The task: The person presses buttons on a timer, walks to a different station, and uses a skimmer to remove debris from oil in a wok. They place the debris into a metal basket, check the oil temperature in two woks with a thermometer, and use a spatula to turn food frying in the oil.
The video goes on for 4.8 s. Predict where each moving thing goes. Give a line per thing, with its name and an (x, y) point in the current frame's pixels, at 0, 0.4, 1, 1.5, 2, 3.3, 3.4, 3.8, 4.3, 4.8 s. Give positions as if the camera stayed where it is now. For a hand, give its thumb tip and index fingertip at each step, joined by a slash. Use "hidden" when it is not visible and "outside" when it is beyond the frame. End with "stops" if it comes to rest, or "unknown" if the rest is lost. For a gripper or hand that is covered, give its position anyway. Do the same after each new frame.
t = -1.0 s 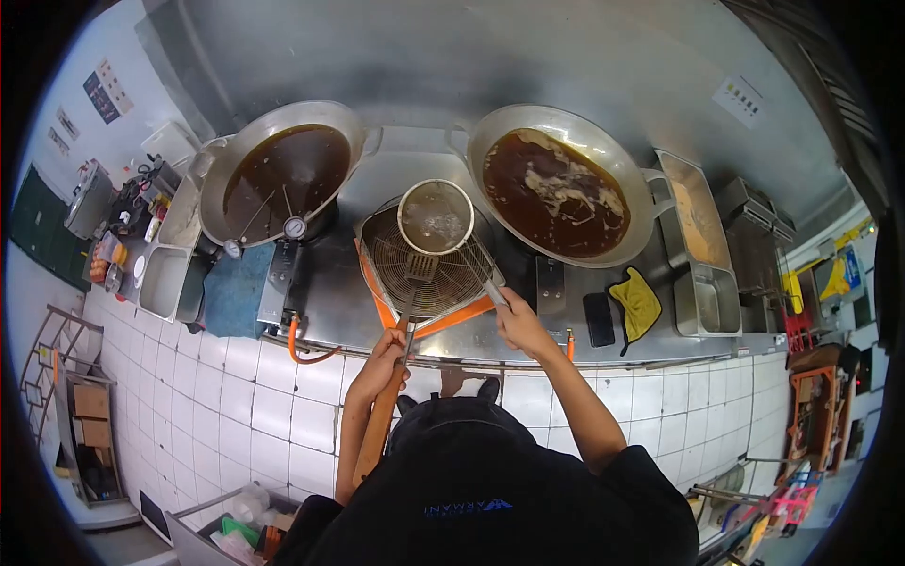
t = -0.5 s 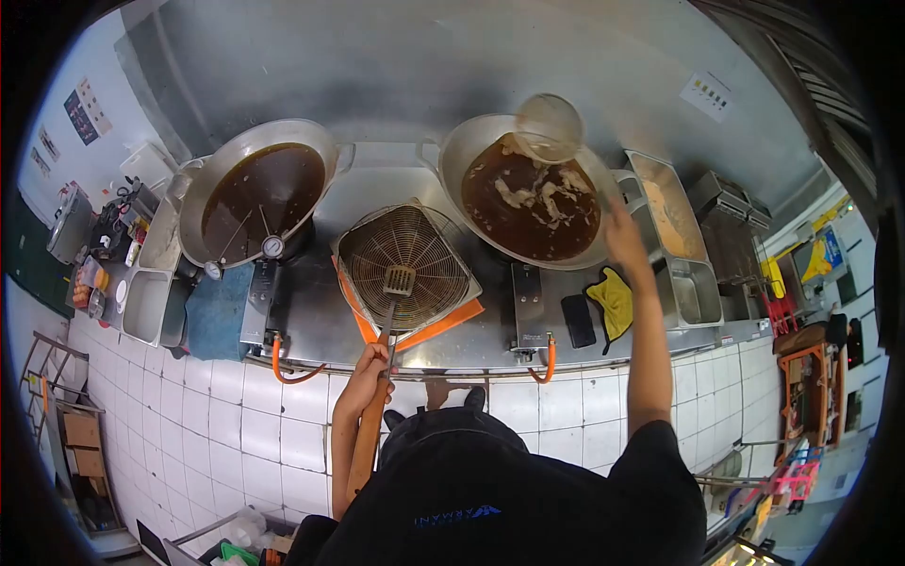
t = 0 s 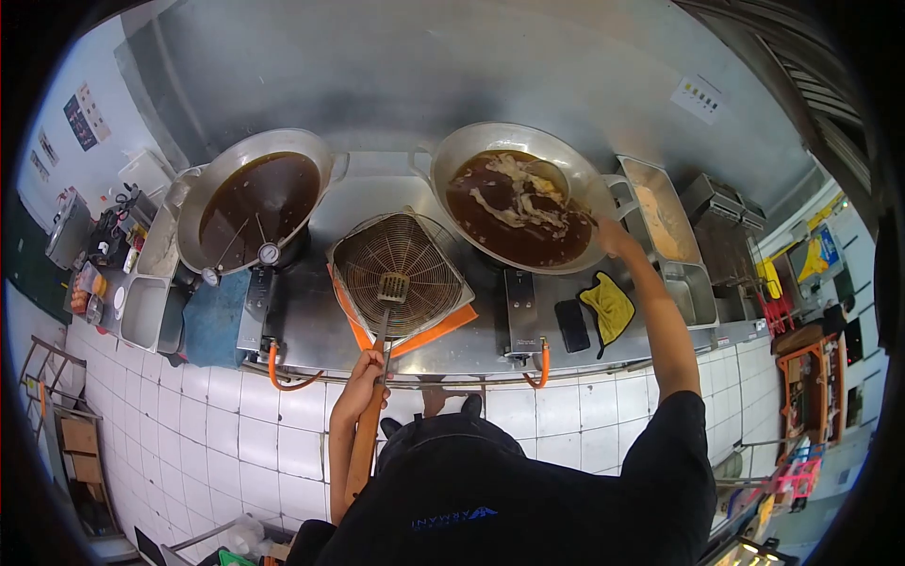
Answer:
round mesh skimmer: (539, 184) (502, 207) (481, 201) (396, 223) (395, 257) (527, 131) (525, 146) (524, 206) (533, 240) (523, 226)
slotted spatula with wooden handle: (376, 372) (377, 371) (377, 378) (374, 380) (376, 379) (417, 370) (420, 368) (427, 368) (417, 367) (392, 371)
left hand: (379, 369)/(383, 364) (381, 371)/(384, 364) (382, 371)/(383, 365) (382, 371)/(383, 363) (381, 370)/(383, 364) (417, 366)/(419, 359) (419, 364)/(421, 358) (422, 362)/(424, 356) (417, 362)/(419, 355) (395, 362)/(398, 357)
right hand: (597, 228)/(594, 218) (584, 247)/(572, 237) (580, 260)/(562, 256) (499, 307)/(485, 271) (489, 332)/(474, 297) (598, 162)/(597, 152) (597, 166)/(595, 156) (604, 201)/(598, 199) (625, 228)/(627, 233) (619, 247)/(622, 251)

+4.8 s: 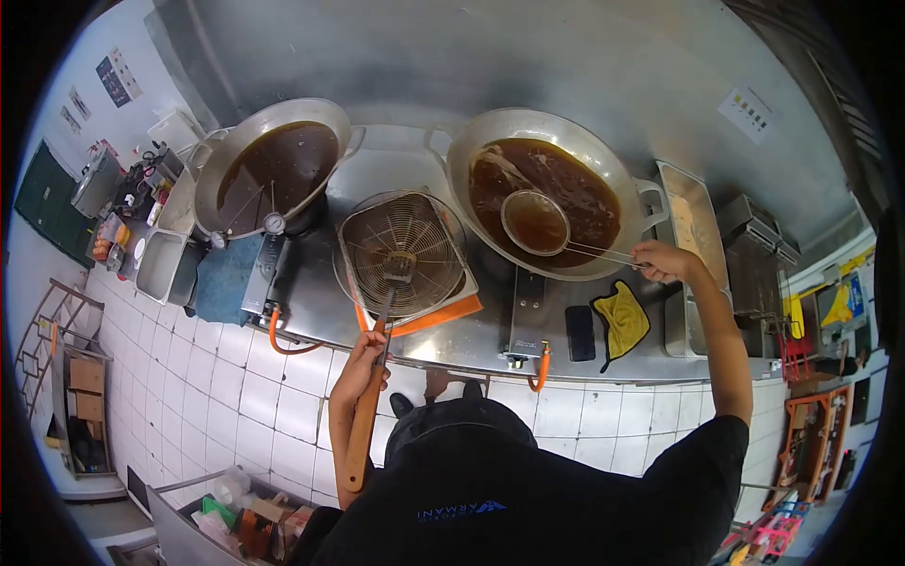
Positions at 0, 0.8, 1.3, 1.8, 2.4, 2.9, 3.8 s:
round mesh skimmer: (536, 224) (428, 166) (386, 248) (400, 226) (489, 126) (588, 152) (490, 180)
slotted spatula with wooden handle: (376, 355) (342, 358) (343, 353) (353, 360) (365, 361) stops
left hand: (380, 347)/(384, 342) (351, 341)/(358, 339) (352, 337)/(357, 336) (363, 345)/(369, 340) (370, 353)/(377, 344) stops
right hand: (637, 262)/(639, 267) (502, 289)/(498, 263) (476, 326)/(459, 285) (468, 317)/(466, 283) (549, 243)/(547, 225) (607, 211)/(615, 200) (560, 237)/(563, 234)

